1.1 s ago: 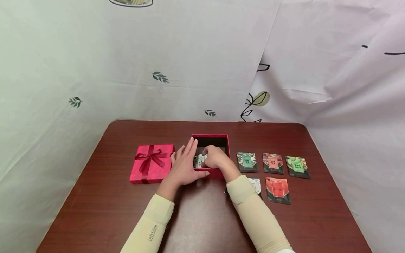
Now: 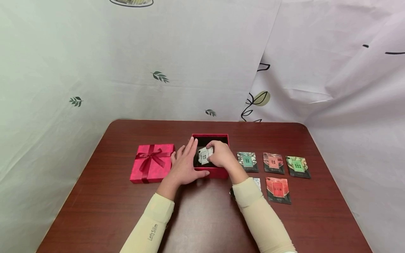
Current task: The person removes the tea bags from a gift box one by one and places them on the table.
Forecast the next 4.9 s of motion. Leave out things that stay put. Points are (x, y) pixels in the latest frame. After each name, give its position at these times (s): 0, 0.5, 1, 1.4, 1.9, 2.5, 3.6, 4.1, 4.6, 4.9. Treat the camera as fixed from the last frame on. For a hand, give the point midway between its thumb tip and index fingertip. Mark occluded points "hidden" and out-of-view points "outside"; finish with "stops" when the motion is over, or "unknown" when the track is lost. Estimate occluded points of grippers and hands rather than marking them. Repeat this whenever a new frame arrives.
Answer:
white and black tea bag packet: (204, 157) (208, 154) (214, 154) (220, 154) (226, 155) (236, 156) (254, 164) (269, 171) (276, 175) (283, 179)
right hand: (204, 154) (207, 151) (213, 150) (220, 150) (227, 152) (238, 153) (257, 161) (272, 167) (280, 172) (286, 176)

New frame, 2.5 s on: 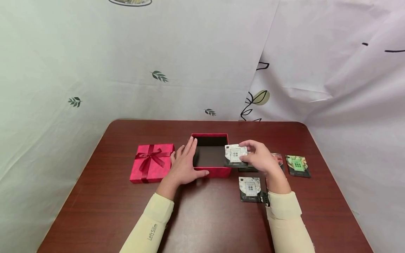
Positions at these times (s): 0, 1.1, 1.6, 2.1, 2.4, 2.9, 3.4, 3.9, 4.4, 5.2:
white and black tea bag packet: (236, 155) (254, 163) (269, 170) (276, 174) (283, 178) (292, 184) (299, 189) (303, 192) (305, 194) hidden
right hand: (238, 152) (257, 161) (272, 166) (280, 172) (286, 175) (297, 181) (306, 186) (310, 189) (313, 191) unknown

